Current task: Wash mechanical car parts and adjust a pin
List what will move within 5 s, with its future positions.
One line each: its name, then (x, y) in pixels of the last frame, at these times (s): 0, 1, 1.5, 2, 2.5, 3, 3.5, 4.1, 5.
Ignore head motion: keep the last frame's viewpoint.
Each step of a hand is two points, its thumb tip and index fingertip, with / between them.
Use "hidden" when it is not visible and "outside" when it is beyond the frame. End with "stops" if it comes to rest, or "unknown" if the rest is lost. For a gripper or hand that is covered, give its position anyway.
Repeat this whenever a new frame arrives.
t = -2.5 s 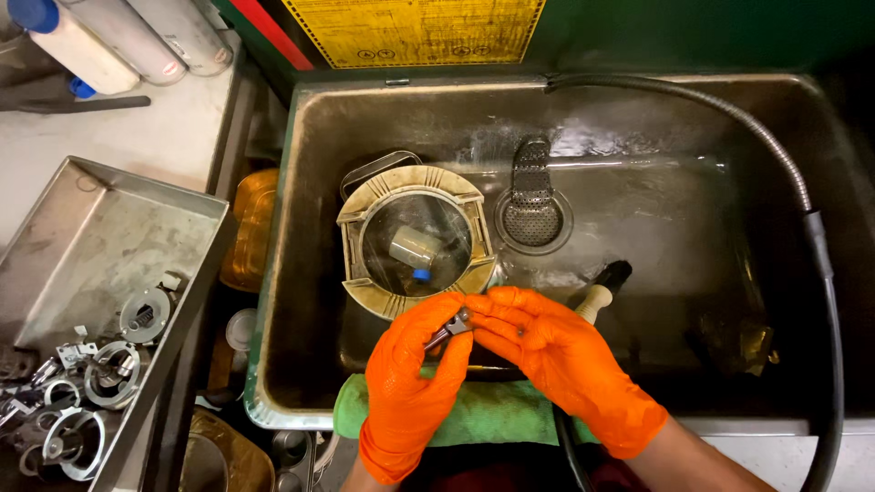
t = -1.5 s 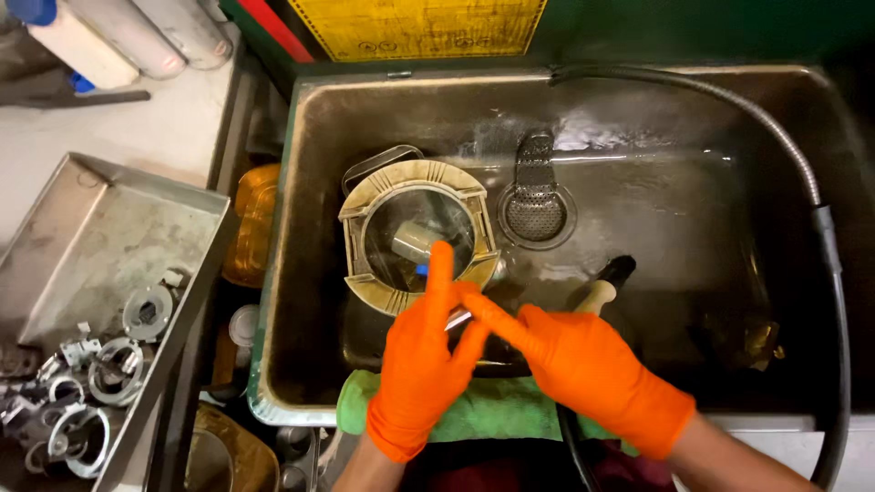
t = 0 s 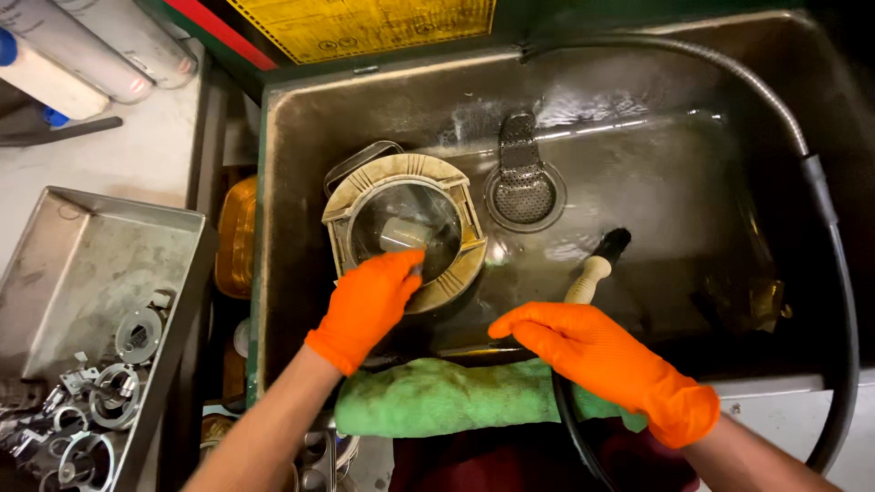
cylindrical steel part with a holed head: (414, 271) (445, 279) (446, 259) (460, 262) (487, 260) (489, 277) (500, 289) (502, 294) (492, 336)
tiny metal pin: hidden hidden hidden hidden (421, 297) (420, 300) (422, 317) (426, 339) hidden
left hand: (414, 280)/(420, 254) (435, 252)/(417, 243) (416, 256)/(423, 239) (424, 269)/(430, 246) (415, 299)/(431, 255) (421, 307)/(435, 270) (403, 318)/(434, 292) (432, 344)/(434, 312) (448, 340)/(439, 334)
right hand: (518, 328)/(491, 335) (437, 289)/(446, 249) (432, 277)/(431, 243) (438, 267)/(440, 239) (467, 275)/(463, 245) (474, 289)/(462, 257) (488, 302)/(479, 265) (489, 305)/(480, 273) (483, 344)/(480, 297)

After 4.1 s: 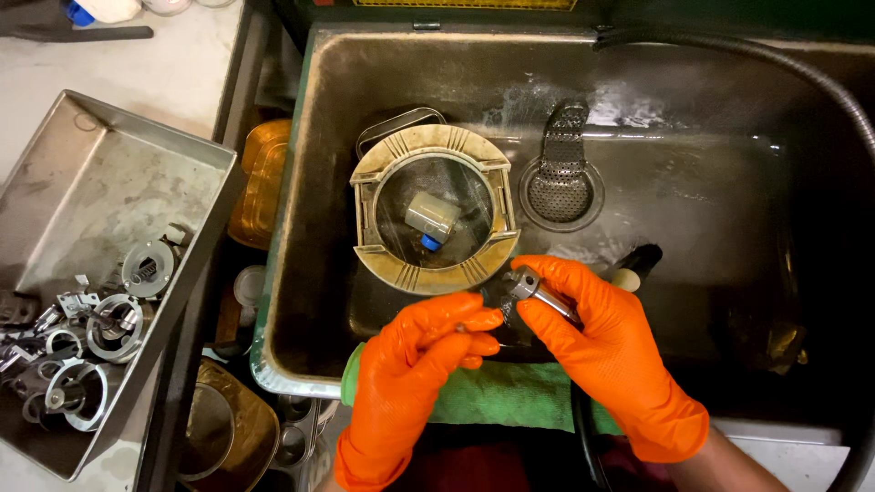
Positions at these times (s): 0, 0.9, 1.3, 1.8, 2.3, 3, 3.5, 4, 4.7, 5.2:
cylindrical steel part with a holed head: (541, 294) (532, 337) (532, 329) (517, 319) (516, 313) (505, 339) (543, 327) (526, 331) (519, 312) (510, 321)
left hand: (466, 335)/(473, 302) (484, 334)/(478, 326) (490, 335)/(497, 335) (488, 330)/(488, 324) (488, 323)/(496, 324) (467, 326)/(479, 308) (434, 308)/(461, 291) (417, 274)/(471, 239) (413, 275)/(494, 222) (478, 244)/(514, 193)
right hand: (526, 303)/(521, 268) (519, 344)/(527, 295) (513, 339)/(519, 297) (512, 341)/(505, 303) (520, 325)/(506, 309) (511, 335)/(483, 320) (543, 341)/(496, 320) (519, 334)/(516, 294) (525, 329)/(511, 314) (494, 321)/(501, 295)

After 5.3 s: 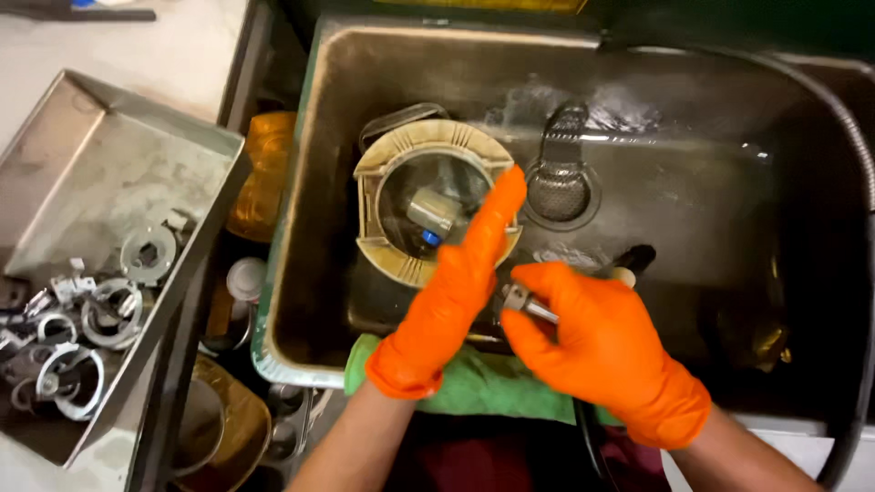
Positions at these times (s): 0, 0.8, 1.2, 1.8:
cylindrical steel part with a holed head: (529, 305) (535, 288) (556, 292) (527, 247)
left hand: (468, 229)/(513, 177) (473, 248)/(527, 233) (497, 262)/(528, 245) (377, 257)/(412, 237)
right hand: (514, 316)/(524, 275) (523, 303)/(509, 279) (559, 285)/(518, 280) (511, 259)/(506, 221)

